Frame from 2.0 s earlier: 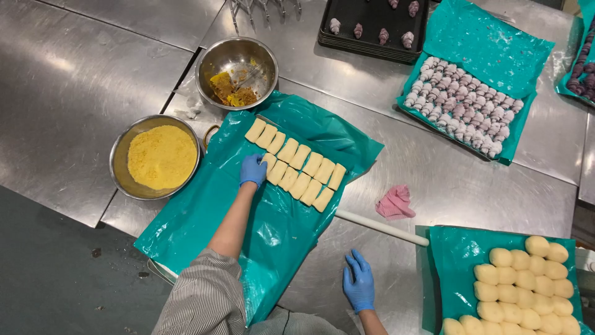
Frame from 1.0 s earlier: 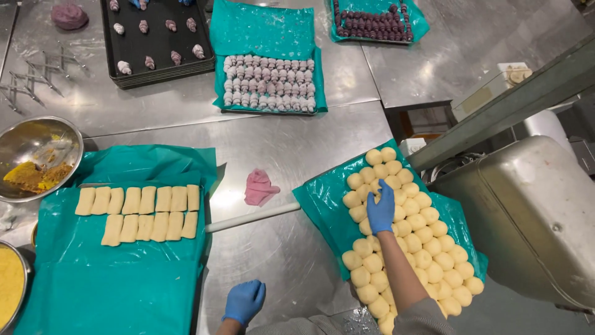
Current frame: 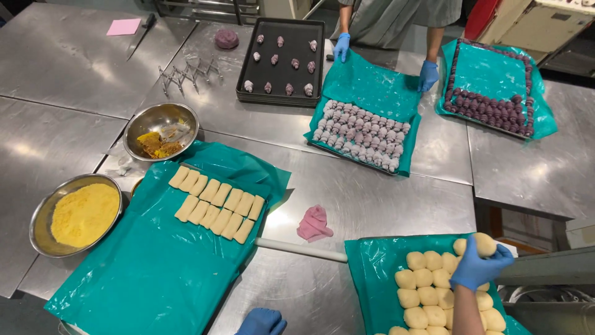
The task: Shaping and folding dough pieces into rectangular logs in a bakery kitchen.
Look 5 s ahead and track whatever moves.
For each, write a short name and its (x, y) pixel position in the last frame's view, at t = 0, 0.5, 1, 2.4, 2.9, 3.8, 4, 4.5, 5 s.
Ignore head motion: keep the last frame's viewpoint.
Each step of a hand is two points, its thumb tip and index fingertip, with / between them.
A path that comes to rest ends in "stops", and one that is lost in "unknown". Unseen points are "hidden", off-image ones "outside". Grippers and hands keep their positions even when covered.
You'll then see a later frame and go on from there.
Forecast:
white rolling pin: (301, 249) (301, 249) (301, 249) (292, 259) (296, 264) (283, 269) (280, 248) (282, 284) (284, 296)
pale dough piece: (483, 245) (286, 301) (286, 301) hidden hidden (279, 285) (277, 277) (282, 296) (282, 292)
left hand: (285, 322)/(272, 325) (282, 297)/(282, 286) (281, 298)/(280, 287) (298, 305)/(296, 282) (295, 300)/(299, 277) (265, 251)/(266, 230) (270, 229)/(270, 208) (274, 258)/(276, 235) (271, 273)/(260, 248)
right hand: (470, 236)/(489, 246) (283, 307)/(289, 288) (289, 305)/(293, 292) (310, 268)/(313, 250) (314, 282)/(317, 268) (300, 262)/(307, 243) (294, 249)/(295, 230) (301, 280)/(299, 270) (301, 284)/(318, 260)

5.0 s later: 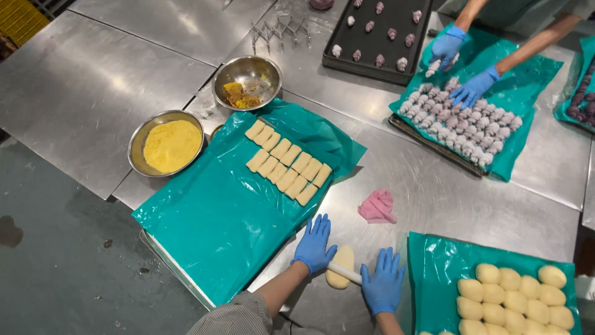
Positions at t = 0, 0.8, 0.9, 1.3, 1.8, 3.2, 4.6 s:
white rolling pin: (346, 273) (331, 303) (336, 289) (344, 239) (350, 265) (408, 282) (408, 282)
pale dough piece: (341, 267) (338, 267) (339, 269) (337, 269) (337, 268) (337, 280) (337, 278)
left hand: (336, 248)/(329, 220) (307, 297)/(314, 285) (313, 288)/(318, 273) (336, 217)/(340, 203) (329, 242)/(331, 217) (354, 262)/(351, 237) (333, 287)/(339, 258)
right hand: (363, 265)/(385, 247) (351, 321)/(354, 308) (355, 306)/(360, 292) (360, 243)/(369, 226) (357, 272)/(359, 260) (372, 300)/(381, 282) (348, 283)/(349, 261)

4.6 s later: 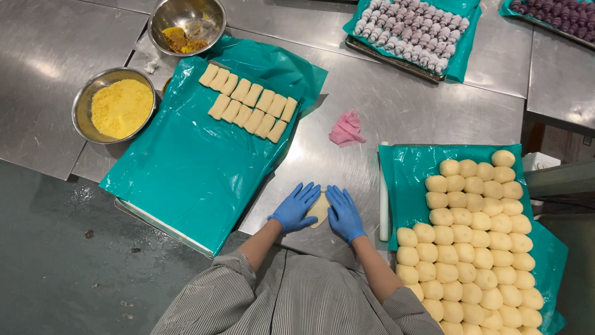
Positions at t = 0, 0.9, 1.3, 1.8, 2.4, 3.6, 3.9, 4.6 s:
pale dough piece: (319, 208) (316, 208) (317, 205) (320, 203) (320, 206) (258, 155) (215, 109) (219, 115)
left hand: (316, 215)/(317, 189) (315, 225)/(311, 181) (312, 221)/(315, 182) (318, 209)/(318, 179) (316, 208)/(317, 191) (257, 150)/(260, 147) (216, 102)/(211, 100) (221, 107)/(219, 106)
right hand: (329, 208)/(327, 189) (313, 225)/(328, 190) (316, 218)/(330, 187) (319, 210)/(329, 183) (321, 212)/(327, 197) (319, 190)/(320, 173) (328, 200)/(332, 185) (331, 221)/(335, 205)

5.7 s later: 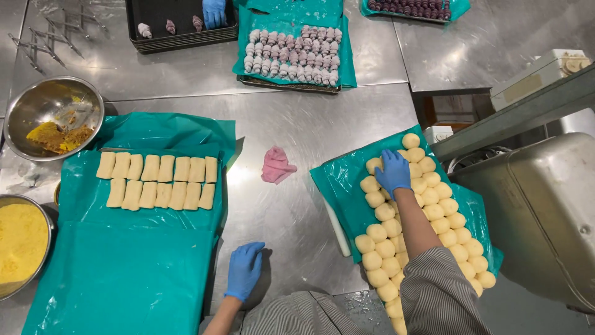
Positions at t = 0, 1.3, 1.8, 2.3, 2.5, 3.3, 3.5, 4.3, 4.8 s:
white rolling pin: (333, 219) (333, 219) (333, 219) (331, 220) (300, 245) (275, 232) (280, 244) (287, 280) (289, 291)
pale dough piece: (411, 140) (446, 103) (287, 251) (283, 255) (281, 258) (278, 250) (280, 257) (279, 261) (281, 267)
left hand: (260, 254)/(262, 245) (260, 253)/(260, 244) (287, 253)/(282, 241) (303, 253)/(298, 229) (278, 249)/(270, 229) (260, 215)/(246, 196) (265, 225)/(253, 205) (266, 278)/(252, 255) (267, 305)/(265, 290)
right hand: (380, 163)/(382, 152) (446, 103)/(450, 93) (308, 244)/(309, 224) (332, 243)/(337, 227) (318, 254)/(313, 239) (287, 239)/(279, 222) (295, 250)/(287, 239) (299, 275)/(305, 250) (309, 294)/(306, 280)

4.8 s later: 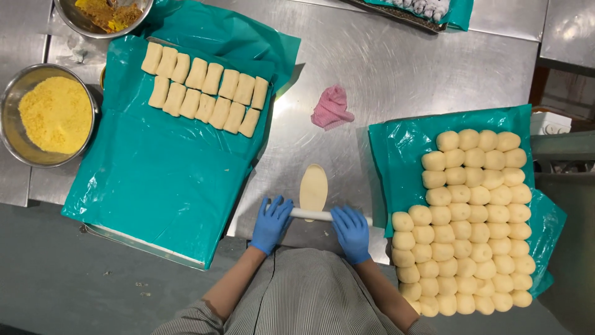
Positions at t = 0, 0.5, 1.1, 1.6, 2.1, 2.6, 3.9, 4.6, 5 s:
white rolling pin: (316, 215) (320, 150) (312, 125) stops
pale dough piece: (313, 191) (312, 188) (313, 191) (313, 197) (313, 198) (313, 194) (316, 192) (295, 204) (242, 172)
left hand: (292, 220)/(292, 207) (302, 129)/(294, 106) (314, 174)/(316, 155) (311, 185)/(313, 169) (312, 196)/(310, 174) (313, 208)/(305, 170) (314, 197)/(310, 184) (294, 190)/(303, 183) (248, 165)/(257, 156)
right hand: (333, 223)/(334, 210) (332, 132)/(353, 105) (317, 175)/(322, 152) (323, 182)/(323, 165) (322, 190)/(321, 175) (314, 209)/(325, 176) (317, 197)/(321, 180) (306, 202)/(293, 197) (256, 172)/(244, 164)

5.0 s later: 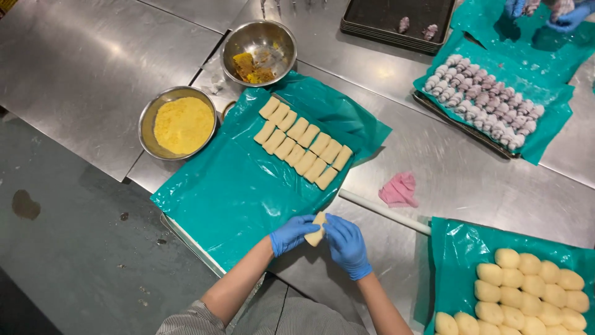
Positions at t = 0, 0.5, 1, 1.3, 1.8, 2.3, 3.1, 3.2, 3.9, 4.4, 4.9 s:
white rolling pin: (385, 211) (385, 211) (385, 211) (385, 211) (385, 211) (385, 211) (385, 211) (385, 211) (374, 231) (362, 247) (361, 245)
pale dough piece: (316, 230) (257, 126) (257, 124) stops
pale dough piece: (507, 258) (507, 258) (507, 258) (507, 258) (507, 258) (493, 244) (361, 254) (359, 253) stops
left hand: (317, 226)/(324, 221) (261, 125)/(257, 123) (262, 126)/(256, 124) (252, 119)/(247, 116) (344, 248)/(353, 241) (339, 240)/(340, 227) (354, 252)/(356, 242) (350, 254)/(351, 243) (353, 236)/(360, 219) (346, 237)/(347, 213) (350, 220)/(354, 199)
right hand: (329, 234)/(326, 224) (361, 258)/(369, 243) (359, 260)/(366, 245) (350, 252)/(356, 238) (477, 245)/(490, 237) (472, 245)/(495, 240) (361, 262)/(369, 249) (360, 262)/(368, 249) (383, 245)/(384, 235) (375, 251)/(389, 233) (367, 261)/(368, 248)

